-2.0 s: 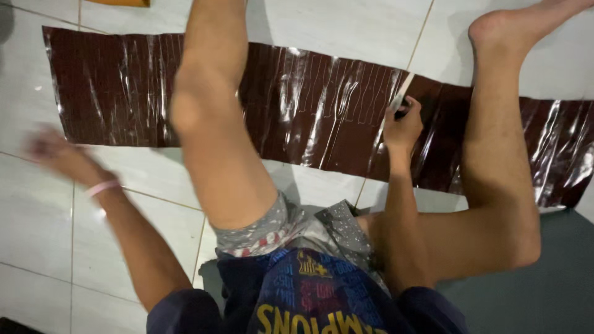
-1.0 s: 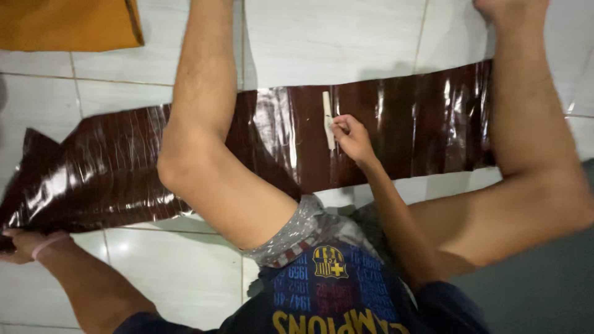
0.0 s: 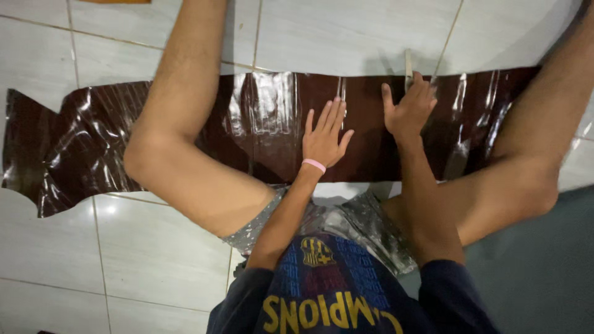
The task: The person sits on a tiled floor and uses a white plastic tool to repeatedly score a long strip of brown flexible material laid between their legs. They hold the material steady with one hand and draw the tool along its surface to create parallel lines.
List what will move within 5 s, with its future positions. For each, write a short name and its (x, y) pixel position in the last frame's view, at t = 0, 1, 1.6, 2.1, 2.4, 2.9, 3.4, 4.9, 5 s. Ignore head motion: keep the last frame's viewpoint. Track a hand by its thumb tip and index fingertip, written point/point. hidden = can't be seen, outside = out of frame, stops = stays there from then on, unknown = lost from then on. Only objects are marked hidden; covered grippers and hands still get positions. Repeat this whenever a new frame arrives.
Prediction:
long glossy brown strip: (278, 127) (262, 129) (263, 116) (256, 121) (227, 134) stops
flat white plastic template: (408, 74) (397, 77) (358, 112) (383, 108) (321, 109) (302, 116) (297, 111) (297, 108) (293, 111)
thin metal marking pen: hidden (400, 74) (387, 97) (377, 116) (371, 128) hidden hidden hidden hidden
left hand: (351, 130)/(344, 102) (258, 81)/(245, 67) (327, 161)/(319, 122) (312, 159)/(311, 122) (304, 137)/(294, 91) (297, 144)/(292, 90) (305, 135)/(304, 94) (304, 118)/(314, 83) (304, 128)/(308, 82)
right hand: (388, 85)/(418, 71) (403, 84)/(420, 83) (349, 116)/(373, 118) (370, 114)/(381, 116) (328, 115)/(340, 106) (313, 133)/(320, 105) (308, 129)/(314, 100) (340, 98)/(348, 80) (314, 123)/(325, 88)

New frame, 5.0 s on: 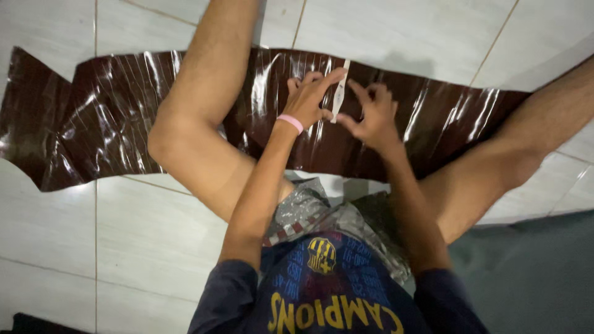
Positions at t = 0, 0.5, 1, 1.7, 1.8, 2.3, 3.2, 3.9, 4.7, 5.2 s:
flat white plastic template: (340, 92) (338, 90) (339, 90) (344, 91) (344, 91) (344, 91) (344, 91) (344, 91) (344, 91) (355, 96)
thin metal marking pen: hidden hidden hidden hidden hidden (361, 61) (341, 127) (353, 100) (363, 99) (380, 104)
left hand: (330, 119)/(342, 73) (332, 119)/(344, 72) (338, 106)/(358, 76) (353, 120)/(366, 98) (345, 118)/(363, 92) (350, 106)/(359, 82) (335, 120)/(346, 75) (335, 123)/(346, 76) (336, 124)/(348, 79) (342, 125)/(354, 79)
right hand: (342, 114)/(357, 81) (331, 122)/(346, 86) (373, 74)/(372, 68) (338, 119)/(337, 116) (343, 115)/(338, 108) (375, 64)/(366, 62) (352, 139)/(342, 133) (366, 109)/(357, 106) (375, 104)/(368, 97) (397, 110)/(390, 104)

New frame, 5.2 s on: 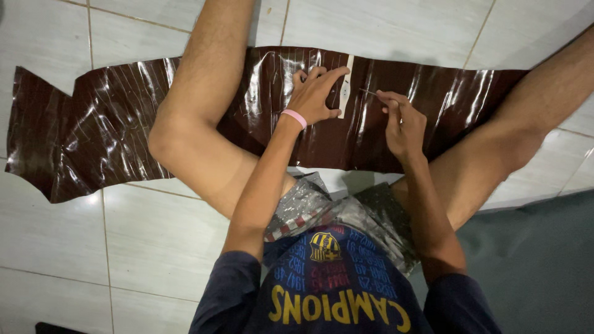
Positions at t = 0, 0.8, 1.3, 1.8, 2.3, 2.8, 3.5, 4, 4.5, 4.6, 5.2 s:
thin metal marking pen: (373, 94) (375, 94) (375, 93) (371, 81) (368, 70) (364, 59) (354, 117) (356, 92) (373, 84) (390, 82) (580, 129)
left hand: (338, 118)/(347, 71) (338, 117)/(345, 71) (339, 116)/(346, 70) (371, 110)/(373, 89) (356, 115)/(368, 93) (338, 109)/(348, 77) (340, 114)/(348, 69) (341, 114)/(348, 69) (341, 116)/(348, 70) (343, 117)/(350, 70) (345, 117)/(356, 79)
right hand: (391, 98)/(383, 93) (392, 97)/(384, 92) (391, 95)/(384, 90) (345, 112)/(346, 101) (357, 100)/(348, 91) (377, 68)/(368, 63) (366, 121)/(357, 117) (372, 99)/(363, 94) (394, 91)/(384, 84) (406, 86)/(399, 82) (561, 118)/(562, 121)

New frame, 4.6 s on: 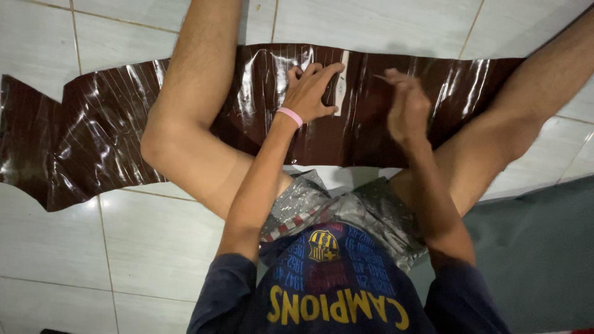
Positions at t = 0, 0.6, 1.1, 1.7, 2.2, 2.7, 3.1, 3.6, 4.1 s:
thin metal marking pen: (383, 78) (572, 119) hidden hidden (400, 97) (399, 96) (390, 86) (378, 72) (366, 56)
left hand: (337, 114)/(342, 67) (339, 114)/(350, 76) (337, 114)/(347, 76) (340, 116)/(348, 62) (338, 115)/(337, 58) (334, 112)/(338, 63) (360, 123)/(378, 92) (380, 119)/(379, 99) (353, 95)/(359, 72)
right hand: (400, 81)/(393, 77) (553, 108)/(554, 112) (545, 123)/(545, 124) (544, 84)/(561, 74) (338, 114)/(347, 81) (341, 113)/(348, 80) (356, 103)/(356, 85) (364, 114)/(352, 108) (381, 60)/(374, 56)

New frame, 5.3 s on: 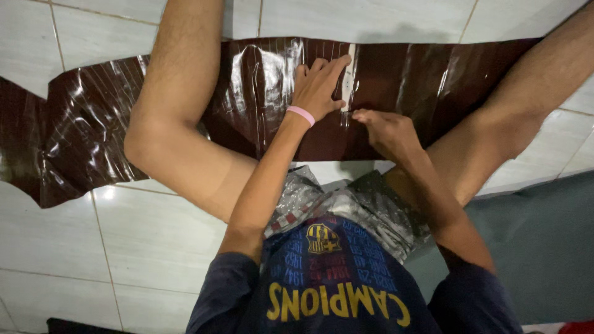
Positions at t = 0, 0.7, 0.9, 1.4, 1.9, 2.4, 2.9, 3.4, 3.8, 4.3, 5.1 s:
flat white plastic template: (348, 79) (348, 79) (348, 79) (355, 74) (354, 70) (350, 70) (349, 70) (333, 61) stops
thin metal marking pen: (352, 112) (356, 83) (356, 76) (388, 83) (388, 82) (385, 83) (391, 69) (388, 68) (393, 53) (381, 51) (365, 49)
left hand: (344, 108)/(348, 58) (343, 109)/(347, 60) (342, 109)/(346, 59) (351, 109)/(357, 58) (354, 107)/(359, 57) (353, 108)/(359, 58) (353, 108)/(357, 58) (352, 110)/(355, 59) (357, 90)/(361, 62) (369, 115)/(377, 90) (370, 93)/(369, 69)
right hand: (364, 120)/(359, 117) (372, 89)/(364, 83) (373, 80)/(364, 76) (405, 89)/(399, 82) (405, 86)/(400, 80) (403, 86)/(397, 81) (409, 73)/(402, 67) (406, 68)/(399, 64) (407, 60)/(399, 54) (359, 106)/(353, 103) (381, 48)/(372, 46)

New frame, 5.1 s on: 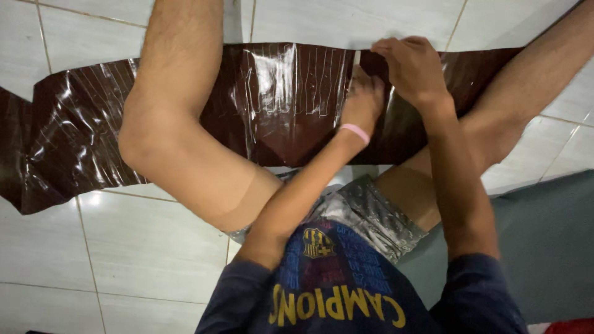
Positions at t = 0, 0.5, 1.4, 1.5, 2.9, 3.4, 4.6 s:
flat white plastic template: (355, 71) (355, 71) (355, 71) (355, 71) (352, 81) stops
thin metal marking pen: (369, 50) (350, 116) (357, 85) (359, 81) (375, 81) (376, 81) hidden
left hand: (370, 94)/(370, 70) (343, 107)/(348, 62) (344, 109)/(347, 60) (344, 110)/(348, 60) (351, 113)/(352, 61) (351, 111)/(351, 61) (350, 108)/(364, 84)
right hand: (385, 50)/(377, 48) (362, 130)/(356, 123) (374, 87)/(365, 82) (375, 85)/(365, 79) (391, 82)/(387, 78) (394, 81)/(390, 78) (369, 62)/(363, 60)

